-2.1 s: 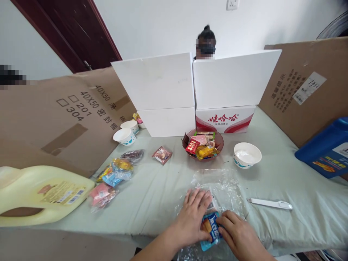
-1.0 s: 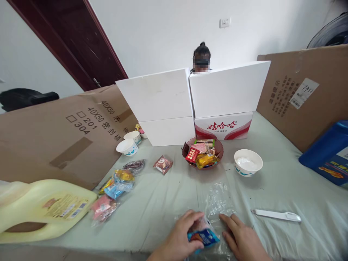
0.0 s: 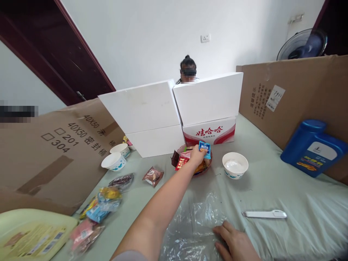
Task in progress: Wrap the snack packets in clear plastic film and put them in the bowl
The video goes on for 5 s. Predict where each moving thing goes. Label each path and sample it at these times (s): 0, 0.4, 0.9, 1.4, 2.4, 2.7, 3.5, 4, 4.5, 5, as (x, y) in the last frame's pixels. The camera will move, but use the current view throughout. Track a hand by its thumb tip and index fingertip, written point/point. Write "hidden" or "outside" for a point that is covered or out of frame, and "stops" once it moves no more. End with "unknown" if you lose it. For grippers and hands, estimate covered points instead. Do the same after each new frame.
clear plastic film: (193, 231) (193, 231) (193, 231) (193, 231) (196, 238) (194, 227) (191, 221) (191, 222) (184, 226) (189, 230)
left hand: (205, 151)/(204, 149) (200, 145)/(200, 145) (210, 151)/(209, 145) (211, 184)/(214, 183) outside (164, 220)/(168, 229) (190, 225)/(191, 213) (197, 236)/(193, 208) outside/(166, 243) (156, 253)/(160, 257)
right hand: (221, 243)/(212, 233) (221, 245)/(212, 235) (221, 247)/(212, 238) (221, 245)/(213, 231) outside (235, 225)/(233, 217) (224, 214)/(225, 202) (201, 237)/(199, 207) outside/(222, 240) (241, 249)/(235, 248)

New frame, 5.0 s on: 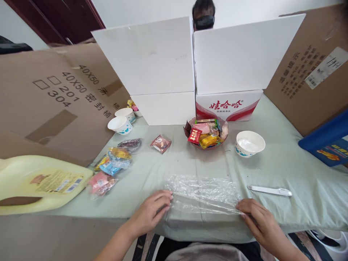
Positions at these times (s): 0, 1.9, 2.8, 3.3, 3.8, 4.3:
clear plastic film: (202, 194) (220, 206) (213, 183) (213, 188) (219, 184) (217, 188)
left hand: (166, 205)/(170, 208) (218, 196)/(222, 181) (208, 180)/(212, 178) (207, 180)/(215, 175) (209, 181)/(216, 174) (212, 185)/(216, 174)
right hand: (244, 213)/(238, 212) (237, 247)/(235, 256) (217, 170)/(215, 164) (221, 201)/(213, 190) (228, 205)/(222, 194) (225, 209)/(219, 200)

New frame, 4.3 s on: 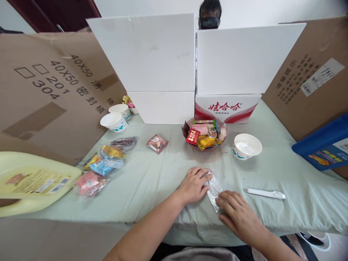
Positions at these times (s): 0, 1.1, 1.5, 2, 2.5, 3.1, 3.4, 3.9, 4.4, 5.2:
clear plastic film: (214, 191) (210, 182) (211, 181) (245, 140) hidden hidden hidden hidden hidden hidden
reddish-brown snack packet: (157, 143) (157, 143) (157, 143) (157, 143) (157, 143) (165, 147) (204, 187) (199, 190) (205, 189) (218, 192)
clear plastic film: (157, 143) (157, 143) (157, 143) (157, 143) (157, 143) (165, 147) (205, 187) (199, 188) (205, 187) (204, 192)
white utility knife: (265, 193) (265, 193) (265, 193) (265, 193) (265, 193) (265, 193) (258, 196) (262, 193) (266, 191) (264, 191)
left hand: (209, 187)/(213, 176) (206, 185)/(212, 182) (208, 187)/(210, 176) (203, 181)/(207, 177) (203, 185)/(206, 177) (165, 148)/(166, 138) (197, 187)/(201, 183) (188, 196)/(192, 194) (198, 201)/(204, 187) (180, 211)/(184, 209)
right hand: (222, 212)/(216, 203) (209, 174)/(212, 177) (216, 175)/(214, 172) (245, 147)/(242, 145) unknown

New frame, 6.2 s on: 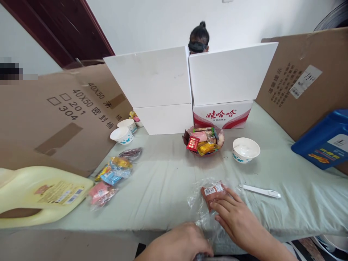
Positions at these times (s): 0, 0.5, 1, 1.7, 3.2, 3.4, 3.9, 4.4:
reddish-brown snack packet: (213, 194) (210, 191) (206, 141) stops
clear plastic film: (204, 212) (212, 211) (212, 211) (213, 213) (204, 189) (204, 188) (202, 185) (212, 187)
left hand: (209, 257)/(211, 256) (208, 200)/(210, 185) (217, 162)/(216, 153) (203, 198)/(203, 180) (178, 178)/(180, 174) (179, 175)/(181, 175) (179, 169)/(180, 167) (209, 201)/(213, 181)
right hand: (220, 211)/(212, 207) (240, 198)/(226, 183) (234, 196)/(225, 185) (220, 196)/(213, 190) (233, 188)/(233, 176) (233, 186)/(232, 176) (230, 182)/(229, 175) (235, 178)/(236, 170)

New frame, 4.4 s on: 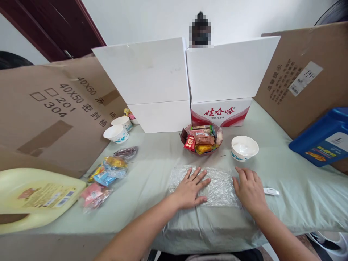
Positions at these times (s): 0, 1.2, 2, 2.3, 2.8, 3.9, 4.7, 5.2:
clear plastic film: (211, 187) (200, 185) (198, 183) (201, 185) (215, 213) (200, 205) (201, 204) (196, 198)
left hand: (207, 200)/(211, 180) (167, 192)/(171, 193) (195, 184)/(195, 173) (201, 193)/(201, 176) (213, 209)/(212, 196) (200, 205)/(204, 206) (205, 207)/(207, 197) (194, 201)/(200, 183)
right hand: (233, 177)/(234, 168) (236, 200)/(232, 200) (208, 199)/(205, 179) (205, 216)/(205, 187) (251, 238)/(240, 233) (201, 185)/(198, 177) (217, 229)/(206, 217) (207, 191)/(204, 190)

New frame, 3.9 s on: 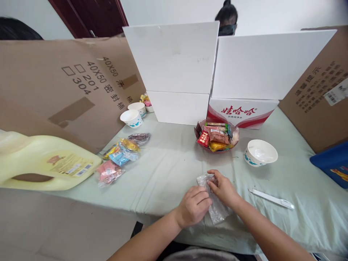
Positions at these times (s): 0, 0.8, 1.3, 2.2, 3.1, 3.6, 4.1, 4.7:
clear plastic film: (214, 202) (213, 201) (211, 194) (208, 189) (261, 141) hidden hidden hidden
film-wrapped dark purple snack packet: (139, 138) (139, 138) (139, 138) (139, 138) (139, 138) (139, 138) (145, 136) (215, 180)
left hand: (209, 201)/(212, 203) (212, 204)/(215, 195) (201, 195)/(211, 180) (206, 194)/(207, 194) (197, 184)/(198, 184) (195, 188)/(200, 185) (154, 137)/(150, 132) (213, 176)/(215, 171)
right hand: (210, 182)/(207, 173) (222, 228)/(213, 214) (216, 189)/(212, 187) (212, 191)/(208, 178) (260, 151)/(255, 145) unknown

